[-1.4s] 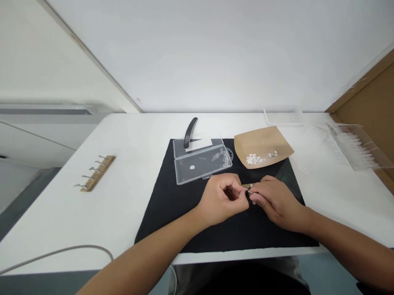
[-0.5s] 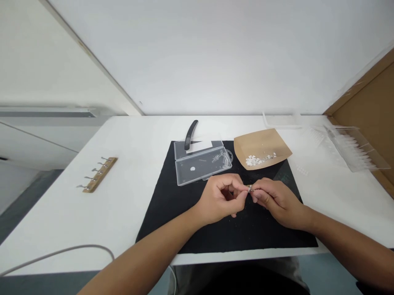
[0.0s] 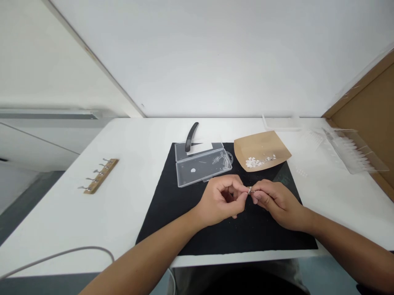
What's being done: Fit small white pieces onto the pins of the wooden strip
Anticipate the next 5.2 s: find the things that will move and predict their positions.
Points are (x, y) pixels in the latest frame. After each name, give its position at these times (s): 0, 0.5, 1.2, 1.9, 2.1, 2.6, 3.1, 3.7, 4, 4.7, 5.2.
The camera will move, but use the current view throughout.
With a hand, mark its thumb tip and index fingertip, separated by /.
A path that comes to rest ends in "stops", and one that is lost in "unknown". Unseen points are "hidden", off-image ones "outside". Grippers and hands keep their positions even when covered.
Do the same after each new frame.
small metal pin stand: (251, 191) (250, 191) (251, 191) (253, 192) (253, 192) (250, 194) (247, 198) (257, 175) (271, 163) (263, 169) (258, 182)
left hand: (250, 197)/(247, 196) (250, 195)/(246, 195) (250, 194)/(248, 194) (252, 192)/(248, 198) (251, 193)/(248, 198) (252, 191)/(247, 196) (243, 173)/(239, 179) (240, 170)/(239, 172) (245, 157)/(245, 156) (243, 170)/(245, 168) (244, 199)/(240, 186)
right hand: (253, 192)/(254, 205) (253, 192)/(254, 205) (254, 192)/(255, 204) (253, 193)/(250, 201) (252, 195)/(247, 197) (251, 194)/(248, 192) (250, 197)/(242, 193) (262, 176)/(257, 173) (276, 164)/(269, 159) (268, 169)/(261, 166) (261, 179)/(256, 177)

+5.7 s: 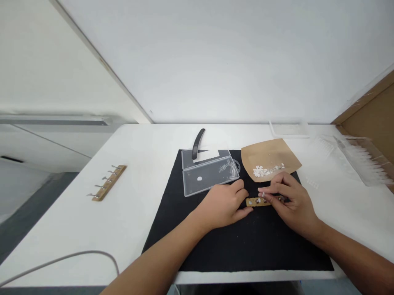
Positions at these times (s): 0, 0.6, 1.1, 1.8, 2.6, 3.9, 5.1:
small metal pin stand: (261, 195) (250, 203) (252, 203) (252, 203) (251, 202) hidden hidden
left hand: (250, 208)/(243, 199) (249, 207)/(243, 201) (250, 208)/(243, 201) (248, 209)/(244, 202) (248, 208)/(244, 202) (256, 212)/(265, 208) (259, 210)/(259, 209)
right hand: (266, 191)/(259, 190) (252, 200)/(252, 201) (252, 200)/(255, 202) (255, 203)/(254, 201) (258, 201)/(262, 201) (261, 207)/(260, 210) (262, 211)/(264, 212)

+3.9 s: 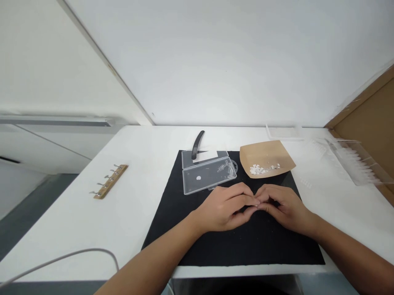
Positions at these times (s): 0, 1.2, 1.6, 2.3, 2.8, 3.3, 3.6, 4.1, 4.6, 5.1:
left hand: (252, 208)/(261, 204) (255, 206)/(255, 206) (254, 201)/(253, 203) (253, 199)/(255, 197) (253, 197)/(255, 196) (249, 198)/(254, 196) (249, 199)/(251, 199) (246, 203)/(244, 206) (254, 202)/(251, 203) (252, 203)/(250, 204)

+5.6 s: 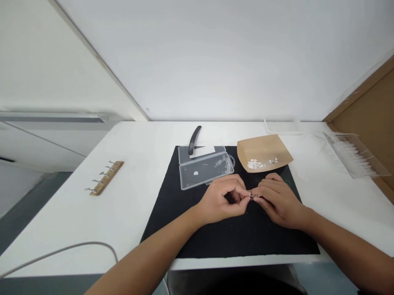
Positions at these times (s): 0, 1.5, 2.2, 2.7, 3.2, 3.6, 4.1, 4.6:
left hand: (249, 200)/(249, 199) (251, 197)/(255, 195) (253, 201)/(254, 199) (249, 195)/(253, 196) (248, 195)/(253, 195) (248, 197)/(248, 200) (248, 201)/(243, 205) (252, 200)/(247, 201)
right hand: (255, 199)/(251, 198) (258, 198)/(267, 220) (256, 206)/(257, 207) (256, 199)/(257, 203) (254, 199)/(259, 205) (253, 199)/(255, 204) (254, 203)/(255, 208) (256, 199)/(258, 210)

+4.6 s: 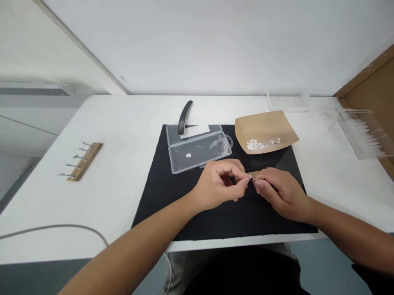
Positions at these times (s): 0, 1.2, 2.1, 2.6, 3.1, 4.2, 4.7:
left hand: (251, 185)/(245, 186) (255, 190)/(254, 190) (256, 185)/(255, 188) (255, 181)/(251, 185) (256, 183)/(250, 188) (234, 153)/(233, 155) (246, 137)/(250, 138)
right hand: (256, 183)/(257, 194) (258, 188)/(254, 191) (259, 184)/(250, 188) (258, 183)/(251, 189) (253, 185)/(253, 182) (253, 177)/(251, 174) (255, 177)/(250, 174)

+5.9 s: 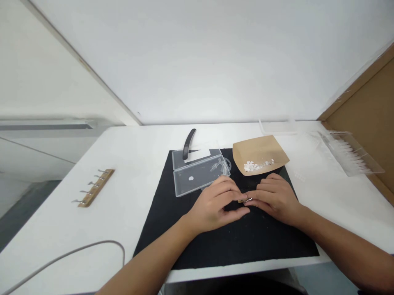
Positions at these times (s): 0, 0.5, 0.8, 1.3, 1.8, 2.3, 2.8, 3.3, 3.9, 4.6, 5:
wooden strip with metal pins: (251, 198) (251, 198) (249, 197) (250, 197) (253, 196) (250, 200) (248, 200) (248, 200) (247, 201) (246, 202) (245, 204)
small metal pin stand: (249, 200) (250, 206) (252, 215) (249, 219) (244, 205) (243, 202) stops
small metal pin stand: hidden hidden hidden hidden (253, 196) (253, 196) (253, 196) (253, 196) (253, 196) (252, 200) (258, 204)
left hand: (248, 209)/(250, 199) (249, 211)/(253, 202) (249, 218)/(255, 214) (250, 218)/(255, 218) (243, 205)/(247, 205) (243, 203)/(245, 204) (242, 202)/(244, 204) (241, 203)/(244, 204) (242, 210)/(245, 201) (244, 205)/(242, 202) (245, 208)/(248, 203)
right hand: (247, 201)/(247, 197) (248, 210)/(244, 205) (249, 223)/(250, 214) (251, 221)/(249, 210) (257, 204)/(254, 194) (249, 207)/(249, 199) (249, 207)/(248, 200) (249, 206)/(248, 201) (251, 207)/(250, 199) (249, 203)/(252, 203) (255, 204)/(252, 206)

